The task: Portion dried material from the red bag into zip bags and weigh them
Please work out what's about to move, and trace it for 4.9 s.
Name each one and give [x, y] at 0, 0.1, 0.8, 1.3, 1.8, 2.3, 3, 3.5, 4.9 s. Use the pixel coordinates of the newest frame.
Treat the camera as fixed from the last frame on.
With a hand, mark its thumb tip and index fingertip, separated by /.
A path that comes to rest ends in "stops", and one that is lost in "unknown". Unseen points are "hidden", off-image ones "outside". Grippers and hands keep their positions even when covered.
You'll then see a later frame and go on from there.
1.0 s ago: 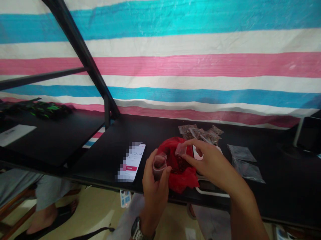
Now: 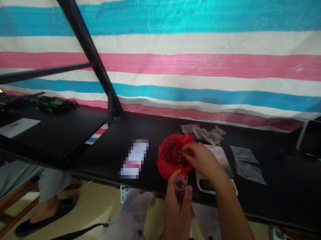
clear zip bag of dried material: [181, 188] [181, 187] [180, 182] [175, 174] [174, 173] [176, 176] [173, 176] [175, 176] [176, 174]
small clear plastic cup: [183, 155] [183, 156] [183, 158] [181, 155] [177, 158] [183, 153] [179, 155] [182, 157] [178, 160]
left hand: [186, 183]/[178, 172] [188, 183]/[179, 172] [186, 176]/[176, 166] [184, 172]/[174, 161] [182, 170]/[173, 159] [184, 172]/[176, 162] [181, 172]/[174, 163] [183, 171]/[176, 163] [184, 171]/[174, 158]
right hand: [185, 154]/[182, 152] [184, 155]/[181, 153] [185, 154]/[182, 155] [185, 156]/[181, 153] [184, 161]/[177, 151] [183, 155]/[179, 152] [179, 155]/[177, 154] [183, 157]/[179, 155] [185, 165]/[177, 156]

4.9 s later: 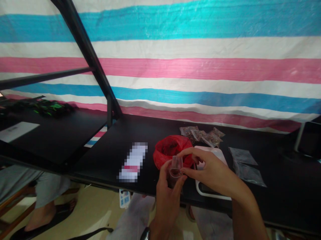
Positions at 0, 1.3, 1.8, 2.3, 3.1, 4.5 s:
clear zip bag of dried material: [175, 177] [169, 178] [171, 172] [169, 173] [158, 175] [160, 172]
small clear plastic cup: [177, 163] [175, 158] [175, 157] [174, 147] [170, 148] [170, 150]
left hand: [182, 174]/[173, 160] [176, 173]/[168, 164] [179, 168]/[171, 158] [177, 170]/[170, 160] [164, 168]/[157, 161] [163, 161]/[158, 157]
right hand: [184, 168]/[176, 160] [175, 157]/[172, 157] [179, 161]/[174, 154] [178, 152]/[173, 145] [169, 150]/[166, 147] [170, 151]/[168, 149]

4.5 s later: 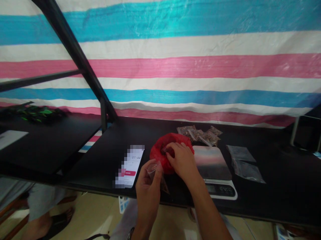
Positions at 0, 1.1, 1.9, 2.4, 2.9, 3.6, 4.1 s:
clear zip bag of dried material: [157, 176] [152, 172] [157, 170] [155, 171] [168, 184] [165, 180] [163, 178]
small clear plastic cup: [168, 151] [170, 154] [169, 155] [157, 159] [180, 154] [172, 164] [172, 160]
left hand: [161, 164]/[155, 160] [153, 160]/[149, 155] [164, 167]/[154, 155] [163, 165]/[156, 155] [175, 179]/[162, 169] [167, 170]/[159, 164] [169, 172]/[158, 163]
right hand: [168, 152]/[166, 150] [168, 154]/[166, 153] [172, 152]/[169, 151] [164, 163]/[156, 152] [183, 156]/[178, 154] [172, 167]/[168, 164] [174, 156]/[171, 155]

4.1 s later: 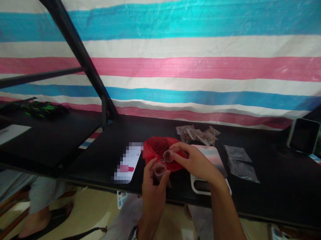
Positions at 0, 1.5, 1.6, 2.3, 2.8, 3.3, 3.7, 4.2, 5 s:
clear zip bag of dried material: [160, 174] [152, 171] [151, 171] [155, 168] [158, 169] [154, 168] [158, 172] [203, 156] [205, 159]
small clear plastic cup: [169, 157] [164, 154] [162, 153] [171, 153] [159, 157] [166, 153] [164, 148] stops
left hand: [166, 169]/[156, 160] [153, 162]/[149, 160] [149, 159]/[146, 158] [161, 162]/[155, 156] [164, 166]/[159, 155] [155, 163]/[151, 155] [166, 170]/[158, 160] [176, 168]/[174, 159] unknown
right hand: [171, 153]/[168, 152] [161, 155]/[160, 152] [158, 156]/[157, 153] [173, 150]/[169, 149] [163, 162]/[157, 152] [165, 156]/[164, 152] [162, 167]/[160, 170] [213, 145]/[210, 154] [244, 142]/[233, 150]

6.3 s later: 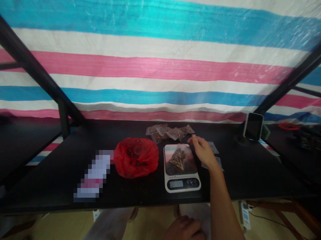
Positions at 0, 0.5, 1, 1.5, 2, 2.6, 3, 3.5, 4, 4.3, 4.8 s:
clear zip bag of dried material: [178, 159] [178, 157] [167, 168] [142, 167] [138, 167] [141, 166] [136, 165] [181, 161] [180, 156] stops
left hand: [206, 239]/[195, 238] outside [149, 164]/[150, 155] [135, 169]/[145, 167] [130, 169]/[143, 167] [136, 167]/[141, 160] [133, 169]/[135, 160] [142, 181]/[147, 176] [162, 188]/[168, 185] [173, 190]/[174, 176] [168, 187]/[169, 166]
right hand: [193, 133]/[187, 143] [187, 146]/[185, 148] [172, 149]/[171, 152] [141, 151]/[139, 150] [137, 155]/[136, 156] [141, 154]/[141, 152] [141, 156]/[142, 156] [186, 144]/[187, 146] [185, 147]/[186, 147] [187, 147]/[186, 148] [188, 146]/[188, 146]

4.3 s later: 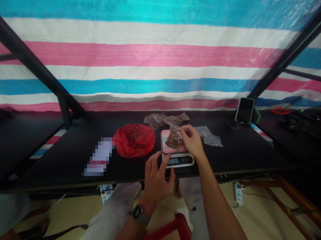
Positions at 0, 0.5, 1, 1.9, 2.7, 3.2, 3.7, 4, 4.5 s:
left hand: [169, 166]/[169, 154] [164, 164]/[165, 147] [156, 159]/[150, 141] [156, 166]/[156, 151] [149, 161]/[155, 158] [165, 135]/[166, 133] [156, 149]/[162, 149] [166, 156]/[165, 140] [171, 171]/[171, 146]
right hand: [181, 130]/[180, 131] [182, 129]/[183, 130] [184, 126]/[184, 128] [185, 132]/[184, 134] [186, 129]/[187, 131] [178, 132]/[178, 134] [188, 131]/[185, 133] [180, 149]/[177, 136] [175, 165]/[169, 143]

